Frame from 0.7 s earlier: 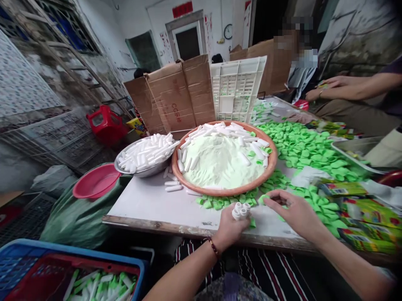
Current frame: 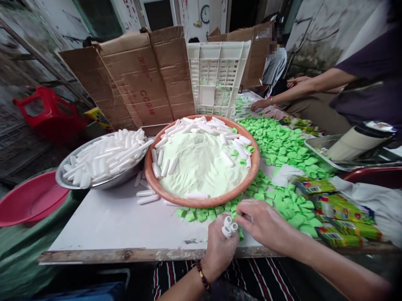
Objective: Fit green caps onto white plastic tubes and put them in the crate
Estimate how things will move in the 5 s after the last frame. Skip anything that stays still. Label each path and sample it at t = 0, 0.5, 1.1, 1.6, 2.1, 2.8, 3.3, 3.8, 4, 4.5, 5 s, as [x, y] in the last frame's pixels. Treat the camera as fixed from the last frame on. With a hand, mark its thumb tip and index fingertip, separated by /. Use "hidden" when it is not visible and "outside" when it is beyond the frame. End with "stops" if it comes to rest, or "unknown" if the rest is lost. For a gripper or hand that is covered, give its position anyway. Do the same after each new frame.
bunch of white plastic tubes: [229, 227] [228, 230] [228, 229] [228, 227] [231, 231] [233, 229] [218, 228] [239, 231] [241, 230] [240, 233] [226, 229]
green plastic cap: hidden hidden hidden [264, 176] [233, 224] [230, 221] [214, 217] [236, 220] [238, 220] [238, 224] [224, 221]
green plastic cap: hidden hidden hidden hidden hidden hidden hidden hidden [265, 212] [262, 228] [275, 227]
left hand: [233, 230]/[236, 232] [230, 235]/[234, 232] [231, 235]/[233, 234] [232, 238]/[234, 234] [234, 241]/[235, 237] [235, 231]/[239, 227] [230, 235]/[228, 230] [244, 239]/[247, 228] [245, 239]/[249, 229] [247, 238]/[247, 231] [238, 236]/[232, 230]
right hand: [236, 219]/[241, 226] [268, 189]/[267, 193] [281, 175]/[280, 177] [262, 182]/[260, 180] [236, 222]/[231, 220] [230, 220]/[233, 228] [289, 240]/[282, 233] [267, 222]/[262, 221] [269, 215]/[264, 212] [265, 232]/[265, 233] [258, 201]/[257, 200]

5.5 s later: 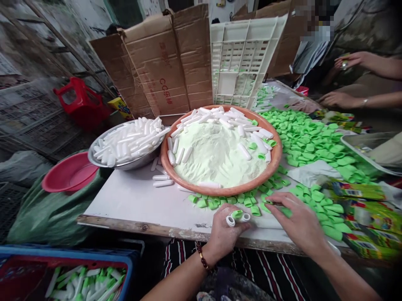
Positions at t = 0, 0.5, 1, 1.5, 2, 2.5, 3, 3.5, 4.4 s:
bunch of white plastic tubes: [236, 219] [233, 222] [239, 228] [234, 225] [234, 225] [235, 224] [234, 225] [239, 229] [238, 229]
green plastic cap: [237, 215] [239, 218] [244, 224] [240, 219] [239, 220] [241, 219] [240, 219] [245, 224] [245, 224]
left hand: [248, 224]/[243, 222] [250, 231]/[247, 229] [249, 230]/[253, 228] [249, 230]/[248, 221] [249, 231]/[249, 223] [249, 231]/[250, 222] [250, 230]/[250, 225] [251, 233]/[253, 226] [247, 228]/[250, 231]
right hand: [271, 203]/[269, 200] [252, 218]/[252, 218] [265, 219]/[261, 219] [284, 194]/[279, 193] [279, 196]/[277, 194] [278, 194]/[277, 197] unknown

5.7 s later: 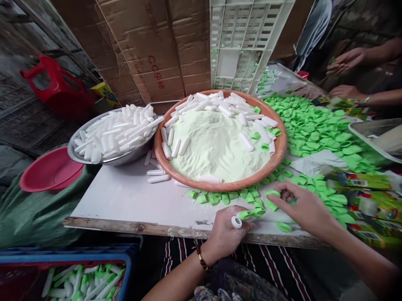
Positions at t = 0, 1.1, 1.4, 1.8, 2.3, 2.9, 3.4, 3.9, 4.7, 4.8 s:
bunch of white plastic tubes: [237, 221] [210, 224] [205, 230] [209, 227] [214, 224] [216, 222] [226, 221] [198, 209] [211, 214] [212, 214]
green plastic cap: hidden hidden hidden [223, 215] [221, 217] [220, 217] [226, 220] [199, 203] [214, 210] [214, 211]
left hand: [254, 227]/[255, 216] [222, 218]/[224, 214] [218, 223]/[219, 221] [221, 224]/[221, 224] [225, 228]/[222, 231] [222, 224]/[223, 226] [222, 227]/[223, 220] [207, 209]/[210, 212] [217, 213]/[219, 215] [219, 214]/[220, 215]
right hand: [269, 196]/[273, 196] [231, 205]/[229, 197] [223, 212]/[222, 200] [224, 206]/[225, 206] [227, 224]/[226, 218] [221, 225]/[225, 224] [219, 225]/[227, 229] [221, 204]/[221, 198] [223, 209]/[223, 206] [223, 211]/[220, 207]

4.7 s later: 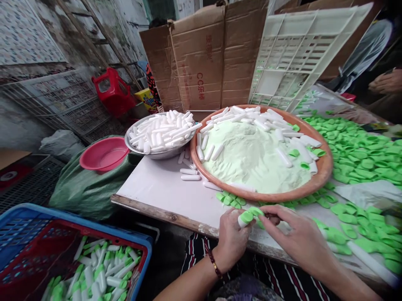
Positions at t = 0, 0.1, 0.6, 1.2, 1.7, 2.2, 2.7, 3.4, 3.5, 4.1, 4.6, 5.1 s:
bunch of white plastic tubes: [244, 219] [245, 219] [248, 229] [256, 222] [254, 220] [251, 216] [247, 216] [248, 218] [248, 218] [247, 219] [254, 220] [250, 220]
green plastic cap: [247, 217] [247, 217] [252, 228] [258, 219] [256, 219] [251, 214] [245, 216] [246, 218] [246, 218] [245, 218] [253, 219] [250, 218]
left hand: [251, 220]/[253, 222] [253, 221]/[254, 223] [246, 229]/[250, 235] [262, 222]/[264, 219] [263, 222]/[264, 214] [258, 217]/[259, 211] [256, 216]/[256, 211] [256, 217]/[254, 211] [257, 217]/[255, 211] [255, 218]/[254, 213] [260, 220]/[259, 216] [259, 220]/[259, 216]
right hand: [265, 214]/[262, 212] [264, 216]/[259, 212] [261, 225]/[256, 229] [312, 196]/[316, 201] [309, 220]/[308, 219] [288, 223]/[288, 227] [266, 221]/[263, 218] [322, 188]/[319, 188] [323, 197]/[318, 195] [316, 204]/[311, 206] [317, 223]/[313, 219] [338, 215]/[328, 215]

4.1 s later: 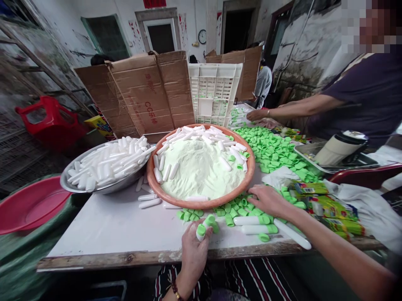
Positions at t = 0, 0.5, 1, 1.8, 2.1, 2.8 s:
white plastic tube: [256, 229] [256, 229] [256, 229] [256, 229] [256, 229] [245, 230]
green plastic cap: [201, 230] [206, 228] [203, 229] [207, 228] [208, 235] [201, 230]
left hand: [208, 227]/[209, 222] [211, 228]/[211, 223] [210, 228]/[211, 224] [211, 227]/[213, 222] [210, 233]/[215, 231] [209, 224]/[211, 228]
right hand: [251, 197]/[250, 200] [247, 214]/[247, 212] [260, 203]/[258, 204] [248, 208]/[250, 209] [209, 235]/[209, 238] [244, 230]/[246, 224]

